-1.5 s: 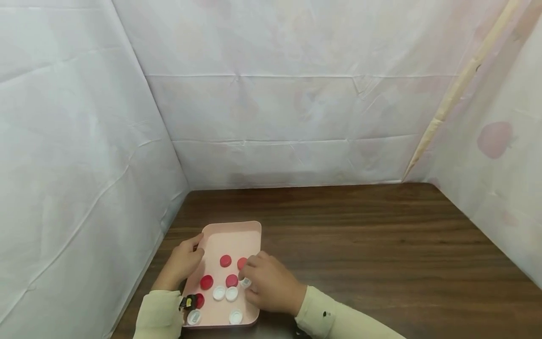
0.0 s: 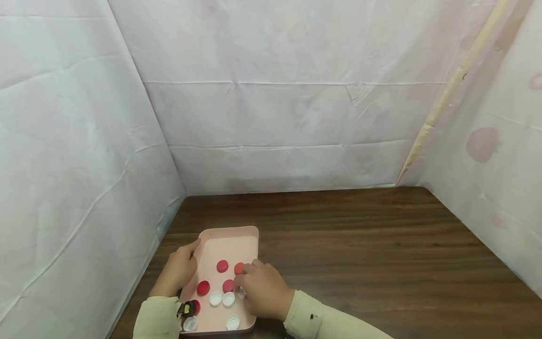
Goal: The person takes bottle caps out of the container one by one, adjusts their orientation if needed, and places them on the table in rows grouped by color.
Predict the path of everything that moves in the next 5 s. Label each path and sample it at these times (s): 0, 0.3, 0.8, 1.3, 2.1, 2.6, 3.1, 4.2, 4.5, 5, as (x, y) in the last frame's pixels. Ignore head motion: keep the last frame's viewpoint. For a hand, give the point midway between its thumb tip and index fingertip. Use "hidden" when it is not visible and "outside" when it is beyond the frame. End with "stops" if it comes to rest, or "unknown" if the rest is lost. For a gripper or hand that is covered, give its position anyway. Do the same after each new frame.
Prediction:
white bottle cap: (240, 293) (240, 290) (245, 278) (264, 266) (278, 261) stops
right hand: (240, 300) (238, 296) (239, 282) (260, 270) (276, 266) (278, 267) (278, 266) (278, 264) (271, 264) (256, 272)

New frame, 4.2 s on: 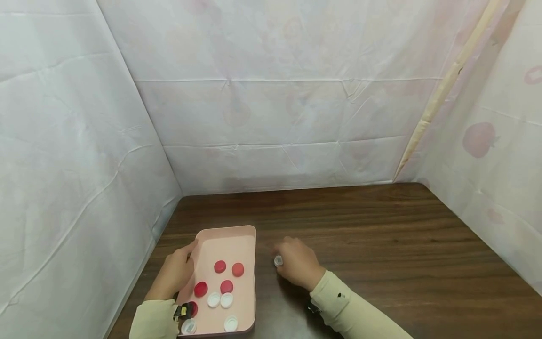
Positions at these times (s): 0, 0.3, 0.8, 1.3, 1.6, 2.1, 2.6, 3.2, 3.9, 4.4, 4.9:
white bottle cap: (226, 300) (226, 300) (226, 300) (226, 300) (226, 300) (226, 300) (225, 301) (229, 306) (232, 295) (242, 282) (251, 274)
right hand: (276, 263) (269, 264) (254, 272) (242, 280) (237, 286) (230, 299) (224, 309) (229, 314) (230, 300) (233, 286) (243, 281)

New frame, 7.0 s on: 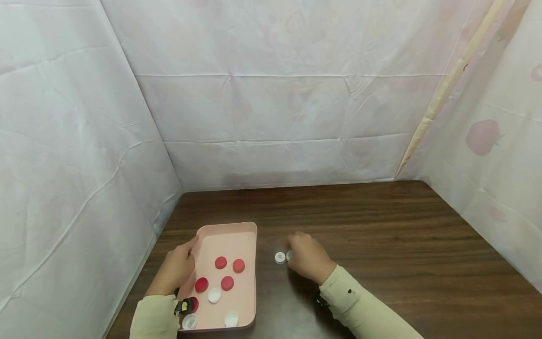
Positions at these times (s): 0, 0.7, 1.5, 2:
right hand: (292, 258) (294, 260) (283, 254) (261, 252)

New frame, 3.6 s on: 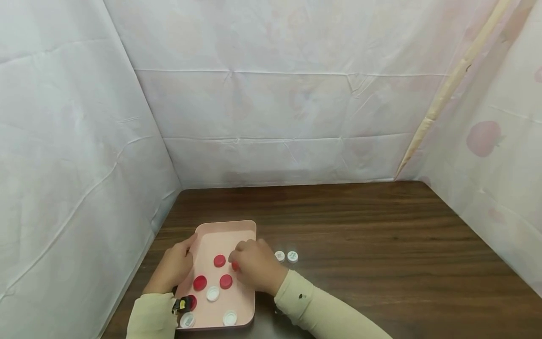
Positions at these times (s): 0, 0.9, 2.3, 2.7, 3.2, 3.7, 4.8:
orange-red bottle cap: (235, 266) (236, 270) (243, 259) (253, 259) (265, 262) (272, 263) (277, 268)
right hand: (232, 269) (233, 273) (239, 265) (249, 267) (259, 271) (270, 271) (277, 270)

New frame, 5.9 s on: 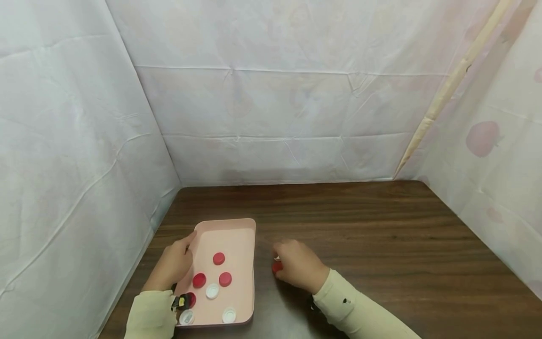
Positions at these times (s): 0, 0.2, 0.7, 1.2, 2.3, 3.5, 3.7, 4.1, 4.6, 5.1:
red bottle cap: (225, 279) (225, 279) (225, 279) (225, 279) (225, 279) (234, 283) (234, 283) (236, 278) (240, 272) (247, 268)
right hand: (277, 267) (275, 267) (259, 268) (245, 269) (227, 279) (234, 288) (234, 288) (231, 282) (237, 278) (244, 278)

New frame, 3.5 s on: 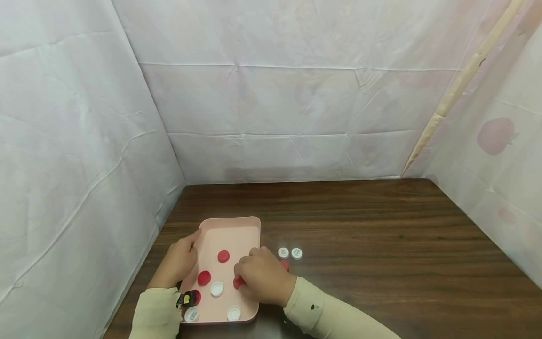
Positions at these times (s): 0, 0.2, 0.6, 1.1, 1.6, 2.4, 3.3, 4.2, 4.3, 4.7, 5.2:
red bottle cap: (238, 282) (238, 281) (240, 277) (245, 271) (252, 267) (272, 263) (292, 263) (299, 266) stops
right hand: (239, 287) (238, 286) (236, 280) (242, 277) (249, 277) (269, 272) (289, 270) (295, 267) stops

